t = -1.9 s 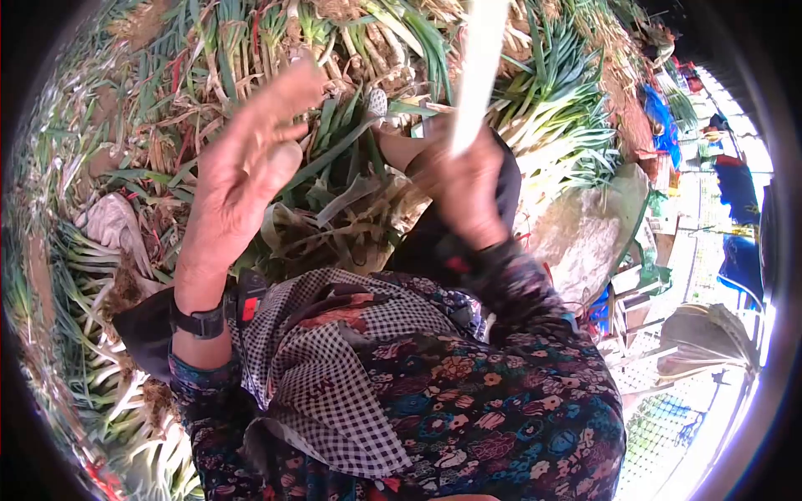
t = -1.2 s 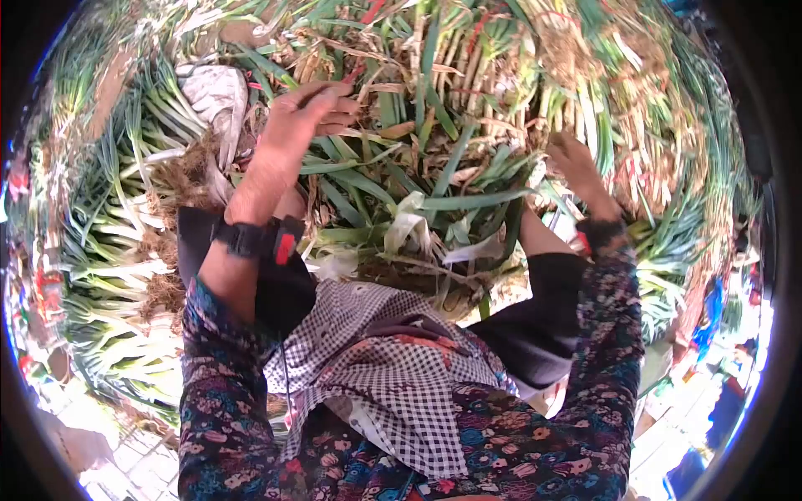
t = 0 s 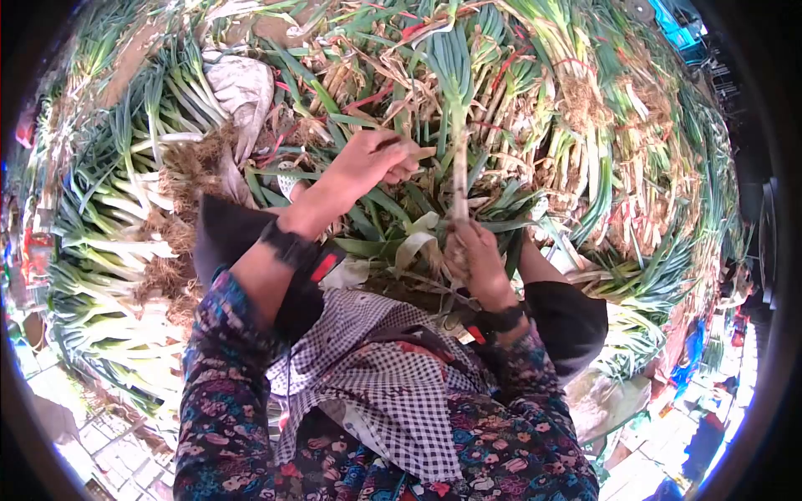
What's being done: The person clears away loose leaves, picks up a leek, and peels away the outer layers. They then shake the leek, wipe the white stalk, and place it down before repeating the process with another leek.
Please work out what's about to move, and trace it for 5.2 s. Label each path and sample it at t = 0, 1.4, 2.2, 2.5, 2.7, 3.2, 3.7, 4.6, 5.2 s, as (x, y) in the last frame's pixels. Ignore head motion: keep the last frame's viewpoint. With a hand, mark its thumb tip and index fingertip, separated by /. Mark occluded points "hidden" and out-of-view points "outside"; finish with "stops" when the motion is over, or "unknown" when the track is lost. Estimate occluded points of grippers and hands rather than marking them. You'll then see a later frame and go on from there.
long leek with green leaves: (459, 132) (409, 175) (408, 175) (409, 177) (409, 179) (414, 178) (371, 158) (352, 152) (344, 159)
left hand: (409, 143)/(416, 151) (383, 112)/(406, 92) (408, 118)/(427, 97) (397, 109)/(418, 95) (397, 112)/(421, 97) (396, 108)/(416, 96) (307, 67)/(347, 60) (229, 86)/(285, 68) (201, 84)/(263, 80)
right hand: (458, 226)/(448, 233) (440, 217)/(436, 208) (417, 218)/(429, 203) (417, 203)/(434, 191) (415, 206)/(432, 195) (420, 201)/(439, 191) (430, 292)/(425, 285) (417, 211)/(425, 200) (461, 211)/(455, 213)

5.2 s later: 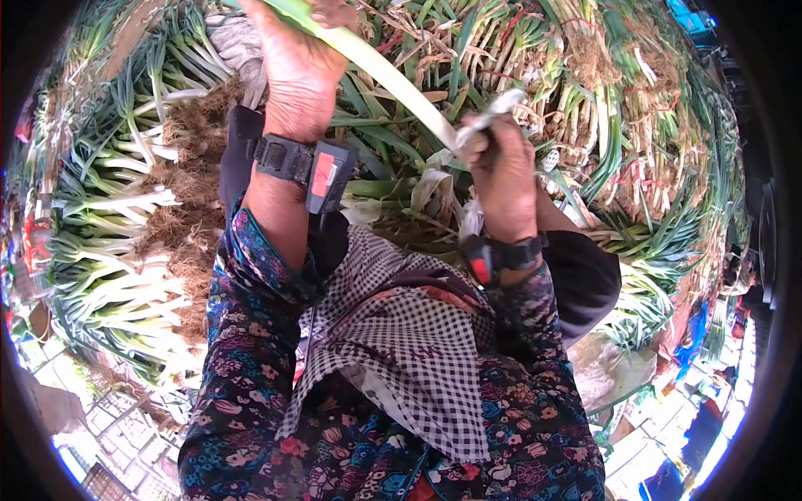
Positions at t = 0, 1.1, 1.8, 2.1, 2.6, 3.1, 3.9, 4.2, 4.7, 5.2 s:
long leek with green leaves: (370, 60) (366, 66) (387, 80) (405, 74) (386, 81) (336, 83) (304, 61) (313, 58) (85, 145) hidden
left hand: outside outside/(354, 13) outside outside outside outside (181, 26)/(232, 4) (261, 18)/(298, 10) (73, 132)/(69, 126) (356, 49)/(368, 52)
right hand: (485, 125)/(478, 129) (395, 140)/(405, 132) (434, 144)/(426, 143) (444, 132)/(433, 133) (460, 133)/(440, 134) (470, 222)/(474, 218) (508, 241)/(511, 229) (437, 183)/(437, 161) (423, 184)/(420, 176) (479, 75)/(476, 83)

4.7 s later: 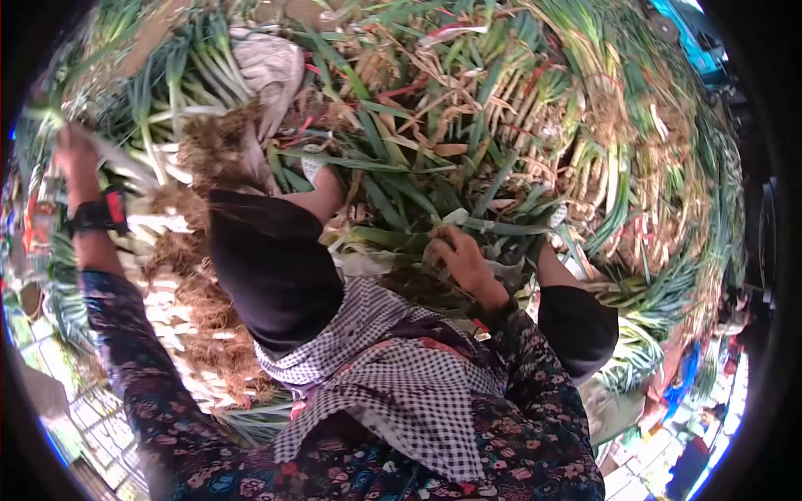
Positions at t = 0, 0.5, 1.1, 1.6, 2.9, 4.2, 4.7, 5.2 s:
heap of loose leek leaves: (414, 213) (414, 213) (414, 213) (439, 235) (432, 257) (491, 246) (537, 189) hidden
left hand: (86, 132)/(83, 124) (390, 112)/(400, 114) (416, 112)/(426, 121) (440, 164)/(427, 155) (390, 197)/(375, 184) (496, 133)/(462, 145) (528, 65)/(490, 86) unknown
right hand: (435, 242)/(433, 233) (499, 129)/(495, 137) (435, 122)/(447, 117) (509, 225)/(512, 218) (550, 212)/(533, 213) (570, 221)/(556, 219) (585, 86)/(566, 87) unknown

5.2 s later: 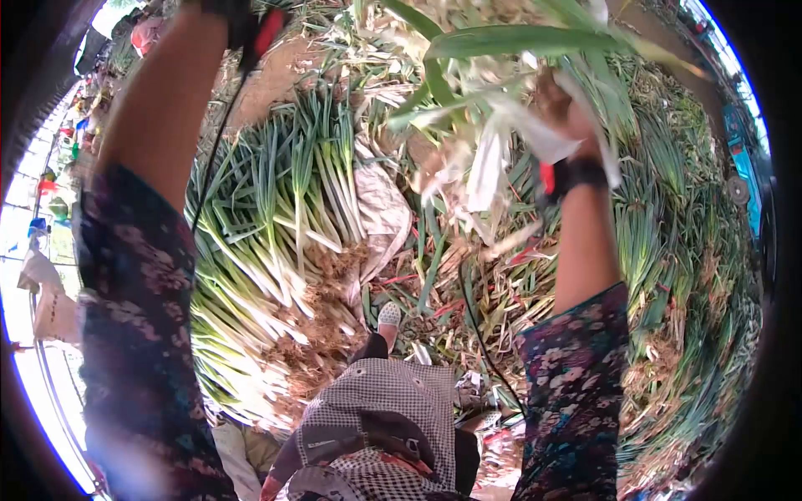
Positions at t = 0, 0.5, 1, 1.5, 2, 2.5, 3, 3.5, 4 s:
handful of leaf scraps: hidden hidden (431, 387) (431, 387) (431, 387) (445, 378) (431, 407) (458, 212) hidden

